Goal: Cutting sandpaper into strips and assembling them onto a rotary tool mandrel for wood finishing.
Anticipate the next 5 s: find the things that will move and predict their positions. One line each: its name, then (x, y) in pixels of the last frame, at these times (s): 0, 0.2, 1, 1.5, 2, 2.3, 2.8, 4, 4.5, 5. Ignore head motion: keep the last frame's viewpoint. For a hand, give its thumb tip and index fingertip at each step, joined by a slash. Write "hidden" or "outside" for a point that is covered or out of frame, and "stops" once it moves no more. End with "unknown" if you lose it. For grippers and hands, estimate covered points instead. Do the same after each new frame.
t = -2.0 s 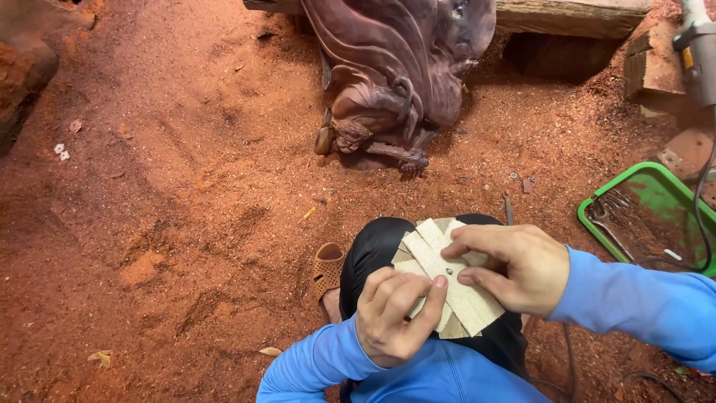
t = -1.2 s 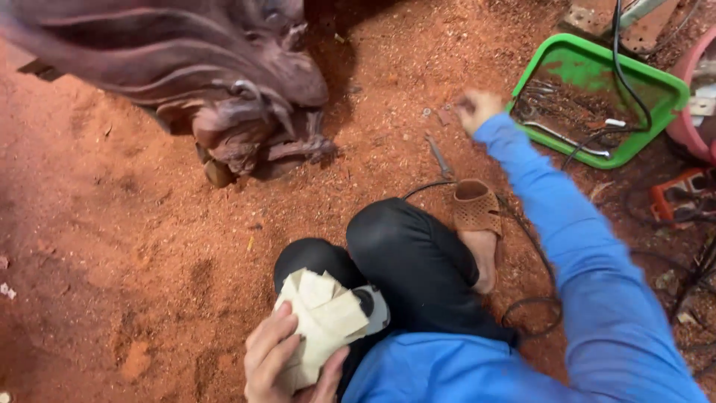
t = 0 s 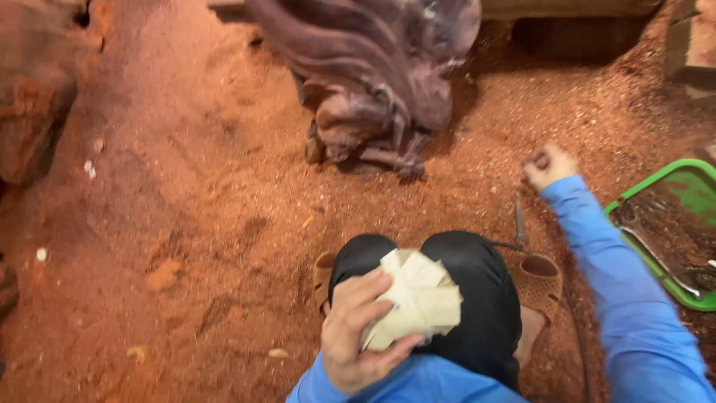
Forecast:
stack of sandpaper strips: (412, 300) (413, 300) (392, 345) (387, 352) (384, 356) (385, 359) (383, 359) (407, 346) (392, 334) (382, 349)
red and black rotary tool: (423, 339) hidden hidden hidden hidden hidden hidden (417, 354) (393, 349) (360, 368)
metal washer: (528, 170) (516, 200) (385, 347) hidden hidden hidden hidden hidden hidden hidden
small metal nut: hidden hidden (406, 325) (388, 341) (393, 339) (391, 342) (389, 347) hidden hidden (390, 346)
left hand: (424, 336)/(390, 303) (425, 336)/(383, 299) (406, 372)/(372, 326) (406, 379)/(371, 333) (407, 381)/(370, 331) (409, 380)/(369, 333) (409, 382)/(365, 330) (423, 330)/(444, 320) (416, 336)/(417, 310) (383, 363)/(374, 343)
right hand: (533, 170)/(534, 165) (519, 211)/(508, 193) (413, 342)/(410, 321) (404, 352)/(391, 344) (399, 350)/(415, 349) (394, 352)/(397, 338) (394, 355)/(398, 345) (425, 360)/(417, 350) (409, 347)/(405, 336) (390, 348)/(391, 339)

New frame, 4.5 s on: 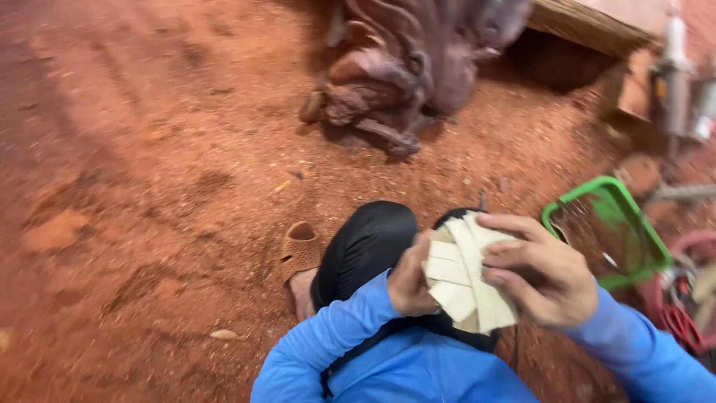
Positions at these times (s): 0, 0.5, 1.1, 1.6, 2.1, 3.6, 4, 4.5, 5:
stack of sandpaper strips: (470, 274) (476, 284) (477, 281) (482, 281) (486, 279) (526, 264) (524, 270) (522, 288) (517, 274)
red and black rotary tool: (432, 300) (434, 309) (437, 311) (440, 311) (443, 312) hidden hidden (488, 329) (490, 323)
small dark wrench: (482, 201) (482, 201) (482, 201) (482, 201) (482, 201) (486, 187) (543, 226) (499, 245) (512, 262)
metal washer: hidden hidden hidden hidden hidden (515, 263) (514, 264) (510, 277) hidden
small metal nut: hidden (486, 280) (487, 274) (493, 275) (496, 274) (515, 262) (514, 263) (512, 273) (508, 264)
left hand: (457, 286)/(465, 259) (468, 301)/(449, 284) (460, 294)/(469, 272) (458, 286)/(470, 268) (457, 287)/(466, 272) (536, 311)/(524, 233) (529, 316)/(521, 234) (517, 321)/(522, 247) (518, 304)/(506, 240)
right hand: (491, 285)/(490, 274) (488, 282)/(487, 274) (495, 287)/(497, 279) (498, 290)/(502, 281) (501, 286)/(505, 279) (490, 195)/(489, 187) (578, 240)/(569, 226) (554, 253)/(540, 249) (608, 325)/(575, 302)

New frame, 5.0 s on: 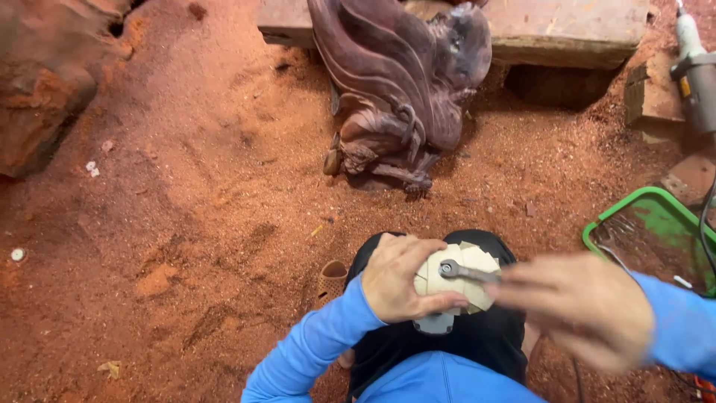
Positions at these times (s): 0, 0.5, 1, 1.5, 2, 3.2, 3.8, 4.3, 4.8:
stack of sandpaper strips: (456, 278) (479, 291) (460, 308) (457, 284) (454, 280) (460, 253) (453, 257) (445, 241) (431, 257)
red and black rotary tool: (434, 322) (451, 337) (426, 338) (419, 322) (422, 317) (456, 287) (448, 303) (440, 316) (434, 288)
small dark wrench: (475, 274) (443, 275) (479, 271) (490, 272) (473, 285) (429, 263) (423, 265) hidden hidden
small metal nut: (447, 269) (462, 279) (451, 292) (449, 273) (441, 266) (440, 248) (435, 259) (428, 262) (422, 266)
left hand: (461, 305)/(443, 248) (474, 315)/(463, 275) (443, 332)/(456, 271) (466, 314)/(444, 265) (453, 313)/(443, 251) (464, 277)/(428, 249) (439, 263)/(440, 246) (393, 207)/(389, 188) (325, 186)/(319, 167)
right hand: (538, 319)/(488, 293) (386, 280)/(383, 257) (509, 243)/(473, 238) (516, 284)/(473, 264) (484, 359)/(472, 322) (356, 306)/(337, 268) (331, 315)/(320, 292) (318, 259)/(310, 233) (331, 201)/(323, 178)

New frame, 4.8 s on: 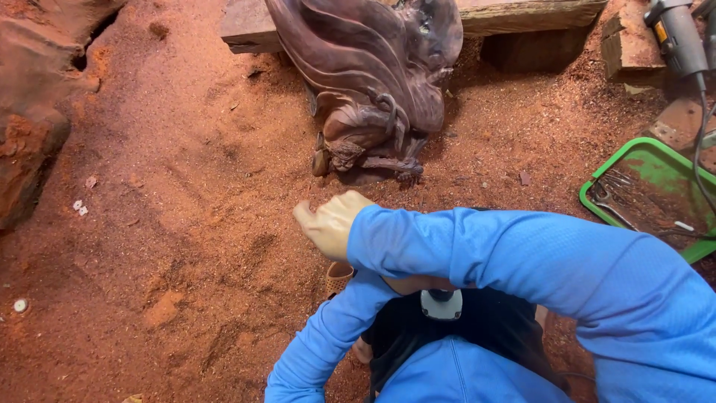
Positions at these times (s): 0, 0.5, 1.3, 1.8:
stack of sandpaper strips: (434, 265) (423, 281) (367, 116) (205, 92)
red and black rotary tool: (441, 303) (394, 320) (453, 230) (357, 134)
left hand: (311, 217)/(301, 196) (388, 304)/(390, 253) (427, 187)/(409, 167) (259, 95)/(286, 93)
right hand: (322, 225)/(311, 200) (645, 94)/(637, 72) outside (701, 202)/(712, 192)

